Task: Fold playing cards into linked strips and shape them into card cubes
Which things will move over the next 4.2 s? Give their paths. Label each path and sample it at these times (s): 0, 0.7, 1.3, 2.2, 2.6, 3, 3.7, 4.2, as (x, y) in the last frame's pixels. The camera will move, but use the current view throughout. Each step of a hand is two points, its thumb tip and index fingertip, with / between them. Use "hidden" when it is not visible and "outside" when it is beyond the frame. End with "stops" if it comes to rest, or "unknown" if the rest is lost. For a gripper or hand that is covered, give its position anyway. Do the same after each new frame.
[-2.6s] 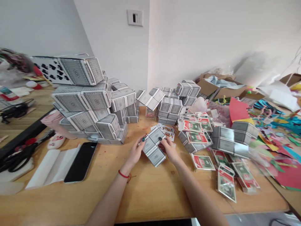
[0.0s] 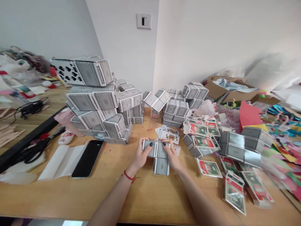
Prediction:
linked grey playing-card cubes: (158, 155) (165, 146) (159, 145) (159, 149) (160, 150) (162, 146) (159, 141) (154, 151)
left hand: (151, 145)/(149, 142) (149, 141)/(147, 131) (150, 143)/(149, 138) (154, 148)/(153, 142) (155, 150)/(154, 148) (155, 147)/(153, 140) (148, 142)/(142, 132) (148, 142)/(145, 137)
right hand: (165, 144)/(163, 143) (174, 138)/(172, 138) (164, 143)/(164, 138) (161, 149)/(166, 138) (163, 146)/(164, 139) (167, 142)/(168, 135) (168, 149)/(174, 132) (159, 148)/(159, 145)

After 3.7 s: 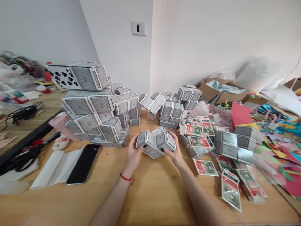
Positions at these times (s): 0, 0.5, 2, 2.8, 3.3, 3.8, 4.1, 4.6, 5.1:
linked grey playing-card cubes: (156, 143) (151, 153) (154, 149) (206, 124) stops
left hand: (145, 144)/(139, 135) (144, 144)/(142, 140) (146, 143)/(146, 136) (144, 144)/(147, 144) (147, 148)/(149, 147) (150, 149)/(151, 150) (133, 153)/(131, 159) (117, 157)/(113, 162) (151, 143)/(158, 148)
right hand: (164, 150)/(170, 134) (156, 150)/(155, 147) (158, 150)/(160, 144) (205, 128)/(222, 124) (179, 137)/(178, 132) (170, 146)/(165, 144) (169, 147)/(164, 142) (167, 145)/(166, 138) (168, 144)/(163, 140)

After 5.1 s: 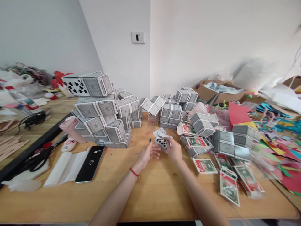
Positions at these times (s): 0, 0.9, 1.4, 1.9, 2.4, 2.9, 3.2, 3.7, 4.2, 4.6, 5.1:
pair of playing cards with queen on top: hidden (152, 150) (151, 152) (156, 147) (154, 146) (155, 145) (155, 144) (155, 146) stops
left hand: (152, 142)/(159, 147) (152, 146)/(151, 145) (144, 141)/(145, 142) (154, 147)/(153, 148) (150, 144)/(149, 141) (151, 144)/(151, 148) (153, 145)/(153, 146) stops
right hand: (168, 143)/(163, 139) (161, 144)/(160, 140) (151, 159)/(150, 151) (159, 146)/(159, 144) (157, 147)/(157, 149) (159, 147)/(160, 144) (162, 143)/(160, 145) (158, 147)/(157, 145) stops

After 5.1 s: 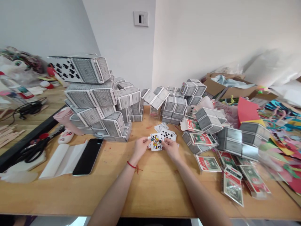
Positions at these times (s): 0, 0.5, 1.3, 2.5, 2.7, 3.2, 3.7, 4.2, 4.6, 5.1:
red and green card box: (155, 111) (155, 111) (155, 111) (155, 111) (155, 111) (155, 111) (155, 112) (151, 121) stops
left hand: (152, 140)/(153, 139) (152, 140)/(152, 140) (155, 143)/(156, 141) (150, 141)/(151, 144) (151, 140)/(152, 143) (151, 139)/(152, 142) (155, 119)/(154, 116) (145, 141)/(146, 137) (151, 145)/(153, 139) (150, 130)/(151, 126)
right hand: (161, 141)/(160, 142) (160, 142)/(160, 143) (161, 142)/(161, 144) (159, 143)/(161, 145) (158, 143)/(161, 146) (159, 142)/(162, 145) (160, 141)/(162, 145) (162, 142)/(164, 144) stops

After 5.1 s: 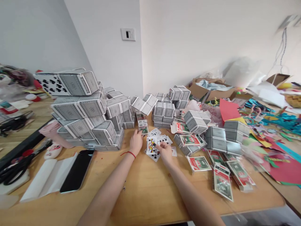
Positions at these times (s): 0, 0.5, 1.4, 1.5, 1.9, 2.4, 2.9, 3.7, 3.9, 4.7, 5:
left hand: (142, 136)/(144, 132) (146, 145)/(147, 146) (149, 150)/(150, 152) (147, 149)/(148, 151) (149, 150)/(150, 152) (144, 146)/(146, 148) (150, 148)/(150, 148) (147, 146)/(147, 141) (145, 147)/(145, 139) (146, 147)/(146, 141) (146, 146)/(146, 143)
right hand: (156, 145)/(158, 148) (154, 145)/(156, 149) (152, 149)/(151, 152) (153, 148)/(150, 148) (154, 147)/(154, 151) (154, 146)/(153, 148) (153, 149)/(155, 151) (151, 149)/(152, 147) (152, 149)/(153, 145) (153, 147)/(152, 142) (153, 146)/(153, 142)

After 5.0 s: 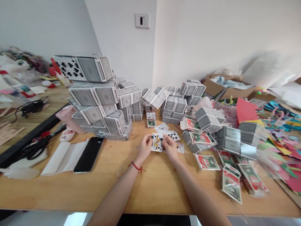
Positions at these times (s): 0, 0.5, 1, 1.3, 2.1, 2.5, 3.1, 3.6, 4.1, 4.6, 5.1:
pair of playing cards with queen on top: (157, 143) (157, 144) (157, 145) (157, 145) (156, 148) (154, 145) (151, 148) (153, 149) (156, 142) stops
left hand: (153, 139)/(154, 136) (153, 140)/(152, 138) (153, 140)/(152, 138) (153, 141)/(153, 139) (153, 143)/(157, 141) (155, 142)/(155, 137) (153, 141)/(153, 141) (154, 141)/(152, 144) (154, 145)/(152, 144) (151, 140)/(150, 141) (151, 141)/(152, 140)
right hand: (161, 140)/(161, 136) (161, 141)/(161, 139) (161, 141)/(161, 139) (161, 141)/(160, 139) (160, 142)/(159, 145) (158, 142)/(157, 144) (156, 145)/(154, 145) (158, 144)/(158, 146) (159, 142)/(158, 138) (159, 142)/(158, 142) (158, 141)/(158, 142)

